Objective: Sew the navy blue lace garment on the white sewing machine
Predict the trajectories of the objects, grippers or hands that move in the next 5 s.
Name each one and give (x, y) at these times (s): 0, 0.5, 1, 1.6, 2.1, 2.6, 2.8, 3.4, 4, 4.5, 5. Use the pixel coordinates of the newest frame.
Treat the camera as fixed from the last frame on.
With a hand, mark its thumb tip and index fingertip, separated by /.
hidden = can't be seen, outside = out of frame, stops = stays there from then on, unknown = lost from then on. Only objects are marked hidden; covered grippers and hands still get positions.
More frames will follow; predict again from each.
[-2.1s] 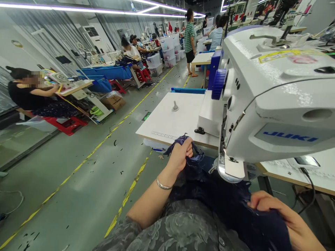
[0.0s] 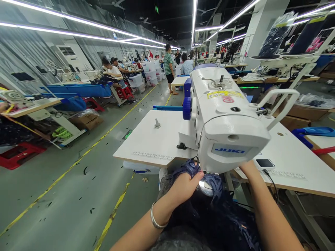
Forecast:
navy blue lace garment: (217, 206) (207, 205) (204, 205) (214, 210) (210, 212) (214, 212) stops
left hand: (205, 173)/(202, 178) (206, 174)/(206, 173) (209, 176)/(207, 173) (209, 173)/(209, 173) (212, 172)/(212, 166) (210, 173)/(210, 175) (210, 172)/(209, 177) (204, 168)/(205, 168) (206, 168)/(203, 170) (205, 167)/(204, 168) (205, 168)/(204, 166)

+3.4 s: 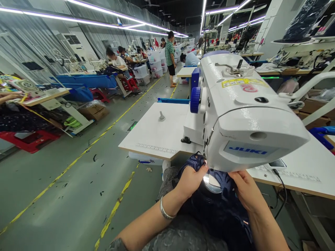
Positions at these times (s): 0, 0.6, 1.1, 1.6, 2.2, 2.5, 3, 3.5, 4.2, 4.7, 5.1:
navy blue lace garment: (217, 206) (217, 205) (217, 207) (216, 206) (209, 206) (213, 206) (215, 203) (225, 218) (216, 213) (217, 206) (217, 206)
left hand: (209, 164)/(210, 163) (211, 164)/(208, 165) (211, 163)/(209, 164) (210, 164)/(209, 161) (204, 166)/(203, 167) (198, 163)/(198, 167) (199, 166)/(198, 170) (199, 177)/(204, 193) (206, 180)/(202, 178) (211, 170)/(211, 171) (212, 172)/(210, 174)
right hand: (227, 169)/(223, 160) (230, 169)/(224, 160) (228, 170)/(224, 159) (228, 171)/(226, 168) (226, 172)/(225, 169) (225, 171)/(223, 163) (227, 174)/(227, 173) (253, 232)/(251, 229) (228, 185)/(230, 191) unknown

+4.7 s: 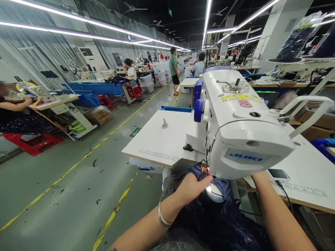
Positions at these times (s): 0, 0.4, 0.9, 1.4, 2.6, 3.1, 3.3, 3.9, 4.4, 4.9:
left hand: (213, 178)/(214, 179) (215, 179)/(212, 181) (215, 180)/(213, 183) (214, 180)/(213, 181) (216, 180)/(214, 181) (219, 180)/(216, 180) (218, 180)/(215, 180) (216, 177)/(213, 180) (210, 172)/(208, 173) (210, 173)/(207, 172)

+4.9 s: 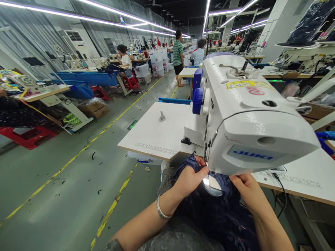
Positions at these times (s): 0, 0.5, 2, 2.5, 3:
navy blue lace garment: (217, 209) (218, 210) (192, 192) (195, 200) (220, 220)
left hand: (208, 168)/(205, 166) (209, 169)/(205, 167) (198, 169)/(196, 168) (205, 180)/(200, 178) (210, 204)/(213, 224)

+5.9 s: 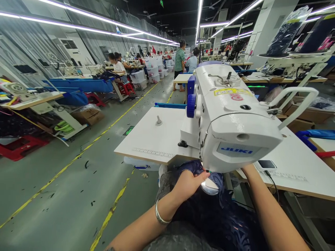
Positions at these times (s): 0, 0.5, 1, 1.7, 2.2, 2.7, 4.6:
navy blue lace garment: (219, 208) (218, 210) (210, 211) (212, 211) (212, 210) (212, 209) (214, 208)
left hand: (208, 174)/(207, 179) (212, 175)/(211, 172) (212, 175)/(211, 175) (211, 174)/(209, 179) (211, 174)/(208, 180) (211, 172)/(209, 177) unknown
right hand: (229, 141)/(229, 141) (229, 173)/(229, 182) (217, 180)/(211, 173) (225, 181)/(225, 179) (221, 180)/(216, 174) (221, 179)/(214, 174) (222, 174)/(218, 172)

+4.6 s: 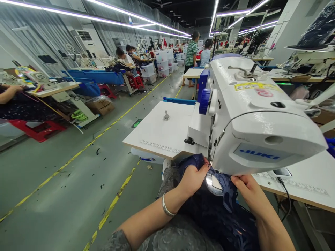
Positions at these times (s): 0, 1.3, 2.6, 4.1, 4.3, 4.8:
navy blue lace garment: (219, 208) (208, 207) (219, 216) (223, 207) (223, 207) (220, 209)
right hand: (230, 175)/(225, 172) (229, 176)/(227, 174) (251, 227)/(248, 218) unknown

